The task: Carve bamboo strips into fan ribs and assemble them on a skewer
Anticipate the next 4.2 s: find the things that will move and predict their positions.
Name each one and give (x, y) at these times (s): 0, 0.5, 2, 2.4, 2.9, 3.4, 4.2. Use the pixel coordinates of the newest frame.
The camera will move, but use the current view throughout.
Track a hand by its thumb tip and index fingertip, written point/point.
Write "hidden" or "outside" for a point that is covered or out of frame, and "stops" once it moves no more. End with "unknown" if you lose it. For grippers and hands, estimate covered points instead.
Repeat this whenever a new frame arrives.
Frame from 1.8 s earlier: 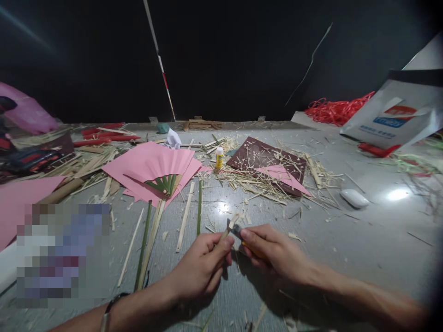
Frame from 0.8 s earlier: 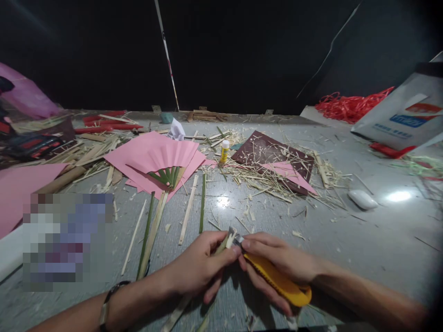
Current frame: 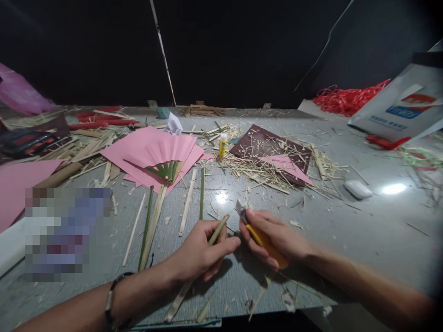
yellow utility knife: (260, 238) (255, 254) (256, 253) (251, 247) (247, 234) (252, 246) (239, 229)
left hand: (244, 238)/(223, 247) (246, 240)/(235, 261) (249, 245)/(232, 264) (248, 235)/(244, 262) (245, 224)/(234, 250) (244, 228)/(238, 243) (236, 218)/(232, 238)
right hand: (244, 211)/(245, 238) (234, 232)/(247, 258) (236, 230)/(250, 257) (235, 227)/(245, 256) (235, 221)/(248, 246) (236, 223)/(246, 252) (233, 214)/(239, 238)

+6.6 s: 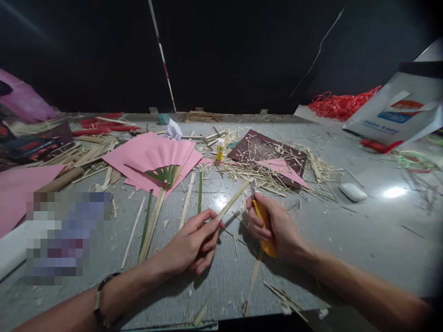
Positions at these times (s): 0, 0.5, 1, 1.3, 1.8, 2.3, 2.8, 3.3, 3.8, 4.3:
yellow utility knife: (262, 219) (254, 254) (251, 255) (246, 254) (282, 205) (252, 257) (250, 254) (307, 185) (249, 245) (253, 258)
bamboo strip: (219, 218) (223, 220) (222, 221) (220, 225) (215, 220) (222, 229) (221, 227) (217, 223) (221, 227) (223, 230)
left hand: (221, 220)/(222, 231) (233, 238)/(224, 243) (234, 237)/(220, 244) (234, 232)/(224, 242) (227, 225)/(219, 245) (235, 241)/(224, 256) (235, 238)/(232, 258) (226, 226)/(209, 252) (234, 235)/(227, 251) (237, 243)/(231, 266)
right hand: (254, 193)/(249, 208) (228, 231)/(233, 255) (225, 231)/(239, 255) (226, 229)/(234, 254) (277, 178)/(275, 199) (229, 235)/(241, 257) (231, 231)/(242, 257) (300, 163)/(296, 180) (235, 230)/(243, 257) (234, 237)/(240, 262)

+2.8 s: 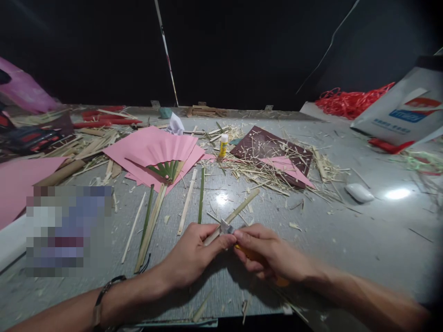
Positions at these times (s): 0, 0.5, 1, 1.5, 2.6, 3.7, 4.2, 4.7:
yellow utility knife: (252, 254) (313, 184) (251, 244) (255, 258) (246, 243) (296, 202) (252, 260) (267, 237)
bamboo strip: (223, 225) (219, 220) (222, 225) (225, 228) (219, 225) (219, 229) (223, 232) (222, 234)
left hand: (237, 236)/(233, 256) (228, 224)/(210, 249) (236, 234)/(229, 249) (239, 241)/(232, 264) (227, 226)/(221, 245) (231, 231)/(215, 252) (239, 242)/(226, 260) (234, 236)/(213, 257)
right hand: (233, 230)/(243, 256) (307, 161)/(302, 179) (237, 229)/(244, 256) (236, 235)/(241, 261) (238, 232)/(246, 263) (288, 177)/(283, 195) (234, 236)/(246, 263) unknown

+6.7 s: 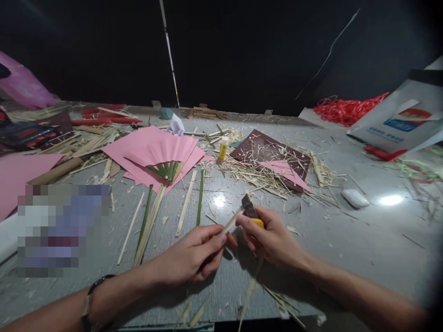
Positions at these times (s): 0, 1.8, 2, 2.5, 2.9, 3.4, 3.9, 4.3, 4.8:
yellow utility knife: (257, 222) hidden (295, 213) (242, 250) (250, 224) (271, 223) (242, 250) (303, 183) (258, 212)
bamboo strip: (219, 238) (219, 230) (216, 228) (219, 230) (220, 225) (220, 222) (218, 227) (217, 235) (217, 236)
left hand: (231, 237)/(231, 251) (223, 230)/(217, 251) (223, 232)/(217, 250) (227, 236)/(218, 254) (221, 228)/(216, 251) (223, 224)/(218, 246) (221, 233)/(217, 250) (222, 236)/(212, 257) (223, 237)/(222, 254)

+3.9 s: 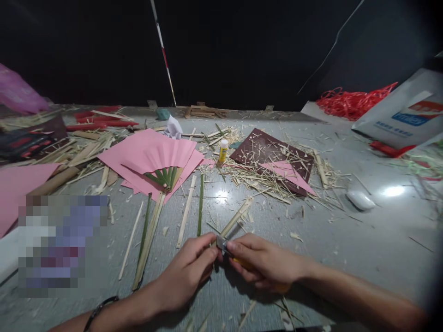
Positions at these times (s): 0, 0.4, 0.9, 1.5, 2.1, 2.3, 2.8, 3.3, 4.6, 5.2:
yellow utility knife: (245, 265) (308, 191) (261, 224) (252, 254) (273, 230) (249, 260) (249, 253) (347, 192) (256, 227) (235, 272)
bamboo strip: (219, 239) (219, 248) (218, 250) (212, 250) (212, 242) (212, 249) (213, 245) (212, 239) (216, 244) (220, 246)
left hand: (223, 246)/(219, 262) (224, 250)/(214, 271) (224, 251)/(224, 268) (224, 246)/(219, 257) (220, 240)/(221, 253) (221, 243)/(214, 258) (226, 241)/(217, 256) (221, 240)/(214, 251) (224, 243)/(225, 260) (235, 265)/(220, 272)
right hand: (225, 244)/(237, 271) (290, 168)/(291, 189) (240, 209)/(249, 224) (236, 230)/(238, 257) (256, 205)/(264, 228) (232, 242)/(243, 269) (232, 235)/(245, 263) (350, 152)/(335, 186) (238, 216)/(244, 236) (220, 252)/(237, 284)

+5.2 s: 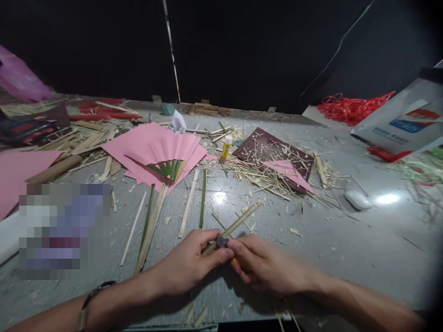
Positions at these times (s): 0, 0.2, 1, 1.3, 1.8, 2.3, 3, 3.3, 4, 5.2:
yellow utility knife: (237, 260) (236, 256) (240, 259) (247, 267) (240, 256) (244, 245) (260, 211) (258, 220) (240, 260) (255, 242)
bamboo strip: (223, 236) (222, 234) (218, 242) (219, 243) (218, 239) (217, 231) (217, 243) (216, 239) (211, 245) (213, 246)
left hand: (237, 253)/(222, 261) (238, 246)/(226, 262) (230, 254)/(221, 259) (237, 259)/(226, 262) (235, 242)/(225, 266) (230, 228)/(222, 256) (229, 240)/(226, 258) (225, 235)/(224, 250) (237, 249)/(227, 262) (225, 243)/(222, 258)
right hand: (223, 241)/(238, 272) (224, 239)/(236, 271) (228, 240)/(241, 270) (228, 244)/(238, 272) (227, 235)/(239, 267) (232, 218)/(242, 245) (237, 210)/(242, 219) (245, 198)/(246, 217) (221, 244)/(233, 270) (239, 222)/(241, 247)

